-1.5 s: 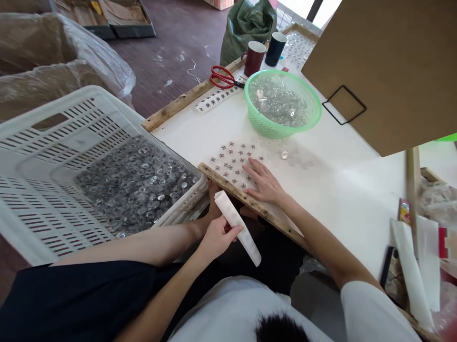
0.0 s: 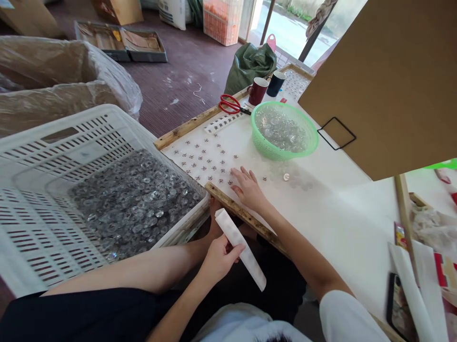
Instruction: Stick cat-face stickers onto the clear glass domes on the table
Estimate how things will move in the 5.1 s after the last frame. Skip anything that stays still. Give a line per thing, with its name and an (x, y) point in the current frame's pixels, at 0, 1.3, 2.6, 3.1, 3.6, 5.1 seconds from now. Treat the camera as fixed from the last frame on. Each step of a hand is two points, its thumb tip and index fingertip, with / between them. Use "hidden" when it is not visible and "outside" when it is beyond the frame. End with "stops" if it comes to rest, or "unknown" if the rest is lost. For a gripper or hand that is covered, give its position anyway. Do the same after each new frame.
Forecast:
right hand: (237, 184)/(235, 170) (254, 186)/(248, 181) (277, 192)/(273, 191) (273, 189)/(275, 187) (271, 184)/(270, 176) (262, 193)/(261, 187)

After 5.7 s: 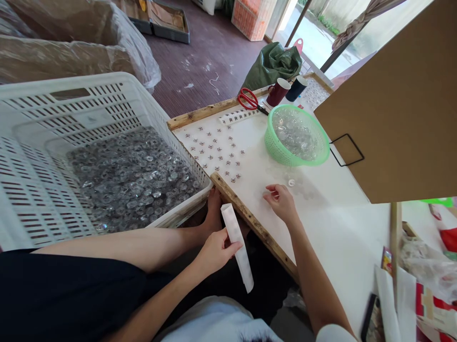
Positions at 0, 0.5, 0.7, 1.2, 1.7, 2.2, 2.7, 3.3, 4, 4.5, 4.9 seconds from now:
right hand: (266, 195)/(267, 190) (270, 189)/(266, 187) (268, 187)/(265, 185) (276, 177)/(272, 176) (275, 178)/(271, 176) (283, 185)/(278, 180) (279, 182)/(275, 174) (272, 177)/(269, 178) (258, 167)/(255, 166) (270, 175)/(265, 171) (270, 176)/(265, 171)

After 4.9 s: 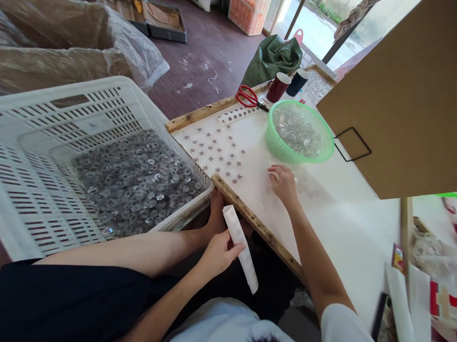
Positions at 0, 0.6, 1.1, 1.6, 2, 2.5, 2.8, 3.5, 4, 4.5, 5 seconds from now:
clear glass dome: (296, 181) (296, 181) (296, 181) (296, 181) (296, 181) (296, 181) (296, 186) (298, 203) hidden hidden hidden
right hand: (272, 175)/(267, 170) (262, 170)/(259, 170) (255, 173)/(247, 164) (278, 178)/(271, 174) (286, 194)/(281, 189) (293, 192)/(294, 183) (294, 185)/(293, 177) (300, 209)/(303, 202) (299, 206)/(300, 196) (295, 191)/(293, 185) (296, 187)/(295, 180)

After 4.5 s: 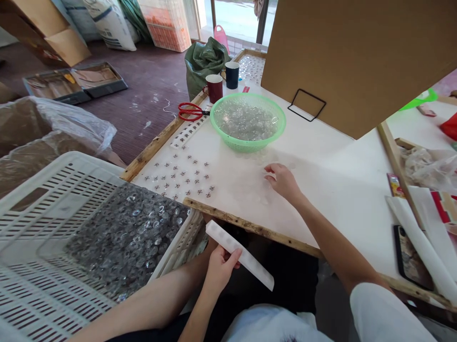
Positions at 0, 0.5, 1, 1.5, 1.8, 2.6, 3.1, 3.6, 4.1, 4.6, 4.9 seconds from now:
right hand: (268, 177)/(264, 172) (269, 172)/(265, 166) (263, 173)/(258, 169) (260, 178)/(256, 174) (259, 179)/(256, 175) (290, 192)/(285, 186) (281, 178)/(273, 174) (285, 183)/(285, 176) (290, 173)/(285, 166) (293, 177)/(293, 175) (283, 169)/(280, 167)

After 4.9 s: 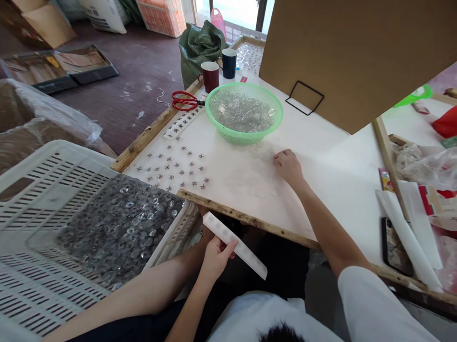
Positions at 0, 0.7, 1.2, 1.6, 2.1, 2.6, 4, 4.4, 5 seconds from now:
right hand: (278, 162)/(276, 160) (282, 160)/(282, 160) (273, 163)/(270, 160) (275, 163)/(273, 160) (279, 170)/(279, 166) (286, 167)/(281, 161) (270, 160)/(268, 151) (274, 158)/(269, 157) (273, 147)/(271, 137)

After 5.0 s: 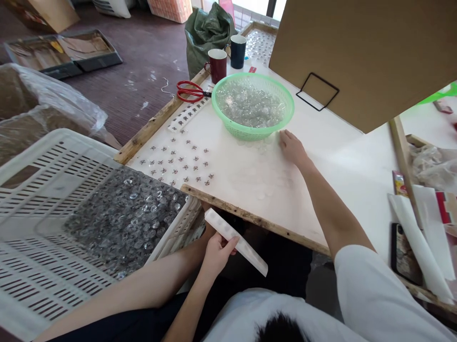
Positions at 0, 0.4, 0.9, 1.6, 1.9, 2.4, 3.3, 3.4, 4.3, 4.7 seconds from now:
white strip of cat-face stickers: (237, 241) (239, 243) (238, 242) (239, 242) (238, 242) (239, 242) (212, 247) (207, 292) (229, 307) (168, 284)
left hand: (240, 237)/(235, 237) (242, 238)/(238, 238) (242, 238)/(237, 238) (241, 238)/(237, 238) (241, 238)/(237, 238) (242, 239)/(238, 238) (217, 253)/(220, 248) (215, 295)/(224, 275) (215, 267)/(220, 261) (194, 268)/(209, 282)
right hand: (282, 144)/(280, 133) (276, 154)/(272, 152) (280, 152)/(283, 155) (267, 152)/(267, 150) (280, 149)/(281, 149) (293, 164)/(292, 162) (245, 239)/(239, 230) (250, 239)/(242, 235) (238, 230)/(221, 228) (224, 240)/(221, 243)

